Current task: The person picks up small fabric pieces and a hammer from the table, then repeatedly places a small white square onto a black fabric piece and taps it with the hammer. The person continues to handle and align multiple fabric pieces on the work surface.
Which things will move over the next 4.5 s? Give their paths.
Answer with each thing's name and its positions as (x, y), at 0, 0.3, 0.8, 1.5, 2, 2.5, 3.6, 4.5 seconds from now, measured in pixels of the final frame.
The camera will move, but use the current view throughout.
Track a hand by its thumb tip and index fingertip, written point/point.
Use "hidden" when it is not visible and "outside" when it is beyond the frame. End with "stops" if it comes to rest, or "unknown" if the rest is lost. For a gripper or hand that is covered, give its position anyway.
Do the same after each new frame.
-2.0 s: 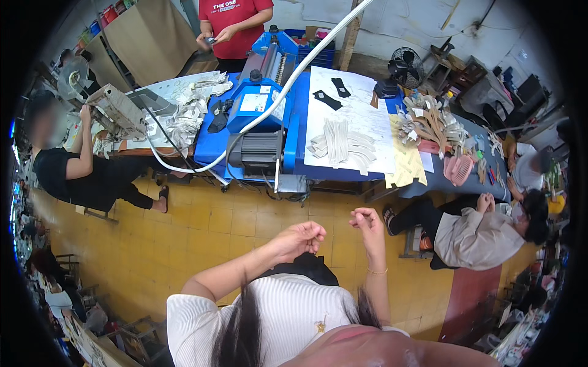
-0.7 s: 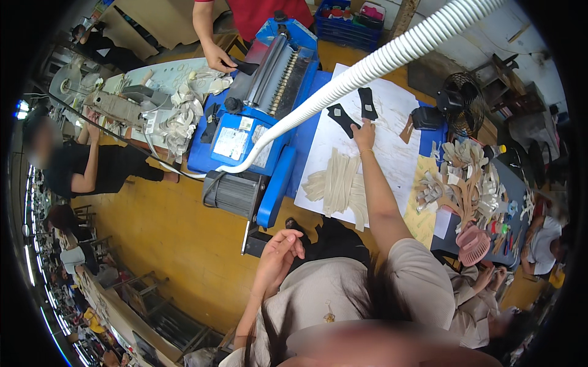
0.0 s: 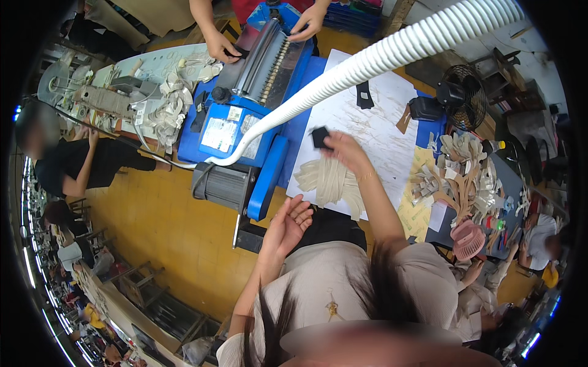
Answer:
black fabric piece: (322, 139) (302, 204) (303, 219) (289, 224) (216, 301) (203, 363) (246, 353) (242, 363)
black fabric piece: (322, 139) (302, 204) (301, 220) (286, 227) (215, 302) (205, 364) (246, 353) (242, 363)
black fabric piece: (364, 94) (364, 94) (364, 94) (367, 111) (373, 196) (172, 336) (199, 304) (195, 336)
small white square: (306, 151) (286, 193) (288, 208) (279, 214) (208, 294) (198, 361) hidden hidden
left hand: (286, 199)/(302, 197) (291, 190)/(300, 182) (295, 212)/(302, 202) (304, 217)/(305, 202) (253, 273)/(251, 249) (213, 339)/(209, 328) (254, 333)/(260, 333) (246, 350)/(250, 348)
right hand: (325, 139)/(320, 135) (323, 211)/(314, 206) (358, 93)/(373, 92) (365, 105)/(365, 99) (404, 154)/(408, 144) (186, 324)/(180, 319) (202, 301)/(200, 297) (201, 334)/(198, 330)

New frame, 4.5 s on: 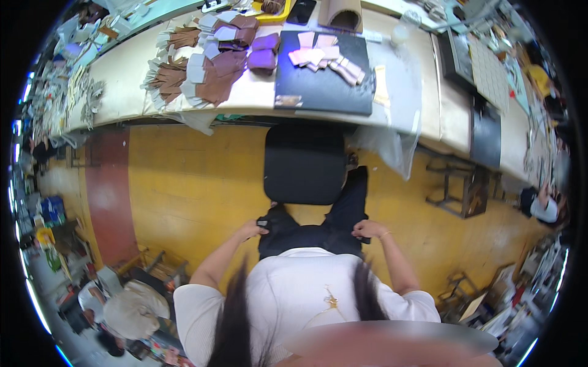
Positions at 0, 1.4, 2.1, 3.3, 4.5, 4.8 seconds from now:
black fabric piece: (263, 224) (385, 100) (399, 100) (409, 95) stops
black fabric piece: (263, 224) (385, 100) (399, 100) (409, 95) stops
black fabric piece: (363, 237) (388, 70) stops
small white square: hidden (389, 87) (409, 93) (414, 89) stops
beige fabric stack: (306, 42) (306, 42) (306, 42) (306, 42) (283, 31) (268, 48)
beige fabric bundle with white label: (314, 56) (314, 56) (314, 56) (308, 60) (326, 58) (315, 39)
white paper label with rubber band: hidden hidden hidden hidden (286, 32) (268, 52)
left hand: (268, 233)/(265, 228) (327, 64)/(329, 49) (251, 123)/(288, 116) (256, 87)/(300, 38) (278, 29)/(275, 26) (260, 38)/(266, 41)
right hand: (351, 235)/(357, 237) (384, 84)/(380, 82) (399, 100)/(408, 89) (321, 65)/(319, 56) (338, 62)/(341, 58) (326, 44)/(327, 37)

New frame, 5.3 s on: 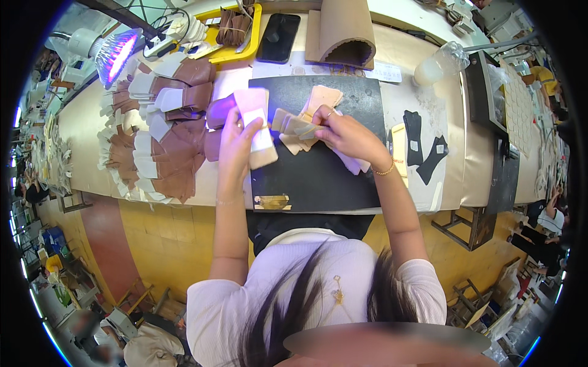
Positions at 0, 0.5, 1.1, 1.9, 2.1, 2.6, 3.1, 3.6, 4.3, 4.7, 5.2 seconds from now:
beige fabric stack: (256, 128) (248, 135) (293, 111) (302, 142) (310, 157) (324, 186) (306, 167) (322, 158) (323, 169) (319, 163) (314, 168)
beige fabric bundle with white label: (301, 127) (319, 108) (360, 97) stops
banded beige fabric bundle: (352, 158) (352, 158) (324, 119) (329, 101) stops
white paper label with rubber band: (258, 133) (250, 141) (294, 116) (303, 146) (306, 171) (325, 189) (388, 110) stops
left hand: (258, 115)/(251, 106) (250, 121)/(251, 116) (287, 94)/(293, 91) (300, 140)/(299, 123) (311, 177)/(306, 145) (308, 203)/(312, 181) (317, 185)/(314, 156) (322, 166)/(320, 141) (316, 167)/(317, 152) (315, 169)/(314, 159) (322, 166)/(319, 158)
right hand: (317, 134)/(317, 125) (335, 114)/(330, 104) (319, 156)/(322, 127) (311, 146)/(315, 126) (314, 165)/(323, 153) (336, 189)/(344, 183) (393, 109)/(406, 102) (329, 158)/(330, 149) (326, 162)/(327, 159) (323, 168)/(325, 165) (329, 157)/(346, 138)

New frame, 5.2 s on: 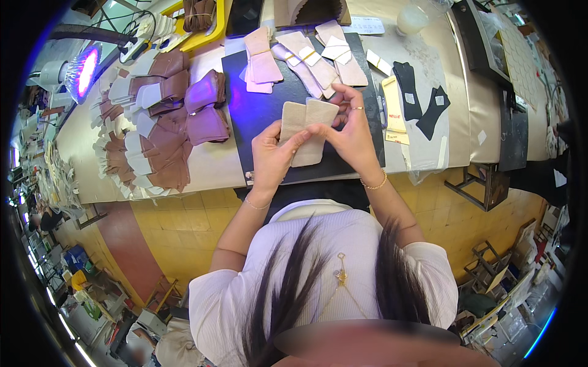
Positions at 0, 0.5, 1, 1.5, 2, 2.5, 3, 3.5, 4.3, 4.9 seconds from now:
beige fabric stack: (299, 134) (292, 126) (297, 125) (271, 120) (287, 129) (303, 131) (270, 122) (317, 138) (407, 49) (407, 49)
single beige fabric piece: (319, 124) (302, 139) (295, 139) (289, 140) (308, 151) (331, 132) (345, 135) (345, 135) (345, 135) (338, 132)
translucent backing film: hidden (320, 104) (314, 109) (351, 129) (339, 117) (356, 102) (384, 119) (363, 126) (443, 65) (427, 173)
left hand: (307, 131)/(304, 123) (303, 127)/(292, 105) (310, 131)/(278, 94) (290, 121)/(254, 91) (304, 135)/(279, 98) (322, 134)/(296, 95) (280, 115)/(276, 100) (313, 139)/(311, 136) (296, 117)/(297, 107) (303, 146)/(318, 132)
right hand: (313, 119)/(329, 97) (331, 108)/(329, 102) (315, 121)/(316, 114) (367, 103)/(367, 102) (326, 112)/(322, 114) (354, 97)/(354, 102) (375, 100)/(378, 97) (340, 125)/(339, 120) (432, 53)/(439, 54) (433, 173)/(442, 175)

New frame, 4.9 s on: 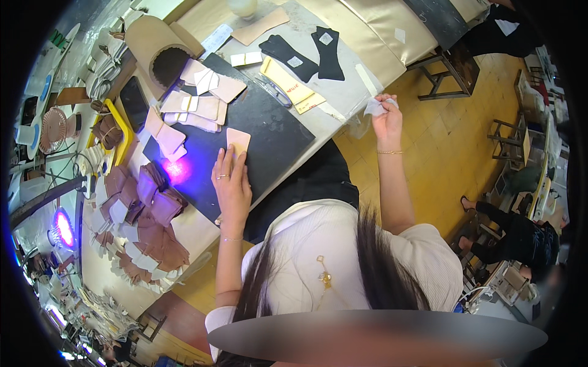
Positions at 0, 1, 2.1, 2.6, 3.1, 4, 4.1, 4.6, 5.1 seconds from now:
small white square: (325, 39) (325, 39) (325, 39) (327, 40) (330, 41) (379, 64) (368, 70) (284, 111) (253, 136)
single beige fabric piece: (236, 150) (220, 168) (227, 154) (221, 159) (213, 169) (213, 169) (213, 169) (231, 156) (239, 150)
left hand: (243, 170)/(244, 152) (239, 164)/(233, 150) (232, 166)/(223, 155) (252, 161)/(248, 148) (323, 30)/(312, 29) (322, 53)/(310, 39) (302, 83)/(293, 71) (248, 157)/(243, 152) (212, 146)/(223, 141)
right hand: (382, 103)/(391, 98) (382, 90)/(374, 91) (332, 29)/(330, 23) (331, 40)/(327, 32) (332, 42)/(334, 38) (382, 63)/(383, 59) (372, 67)/(374, 60) (289, 104)/(290, 100) (255, 126)/(256, 124)

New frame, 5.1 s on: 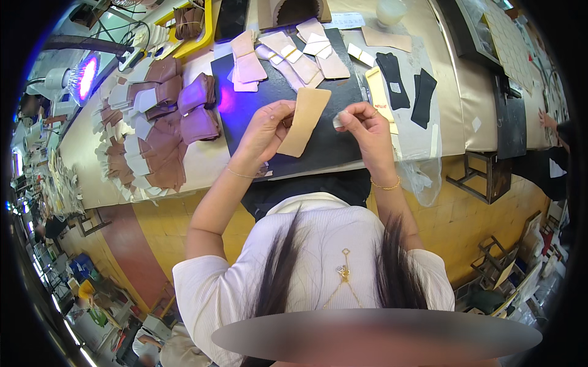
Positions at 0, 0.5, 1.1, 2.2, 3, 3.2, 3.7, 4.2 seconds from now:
black fabric piece: (424, 98) (424, 98) (424, 98) (416, 81) (421, 72) (426, 76) (421, 75) (301, 138)
small white square: (338, 121) (357, 115) (441, 125) (419, 82) (427, 78) (430, 77) (451, 79) (332, 128)
left hand: (290, 102)/(300, 105) (293, 116)/(292, 114) (371, 131)/(373, 121) (415, 72)/(415, 77) (419, 81)/(420, 72) (424, 78)/(427, 68) (411, 85)/(408, 55) (280, 148)/(279, 144)
right hand: (343, 115)/(343, 113) (360, 114)/(361, 111) (446, 123)/(444, 122) (423, 83)/(423, 85) (431, 79)/(428, 77) (434, 89)/(442, 75) (431, 76)/(436, 69) (333, 127)/(332, 130)

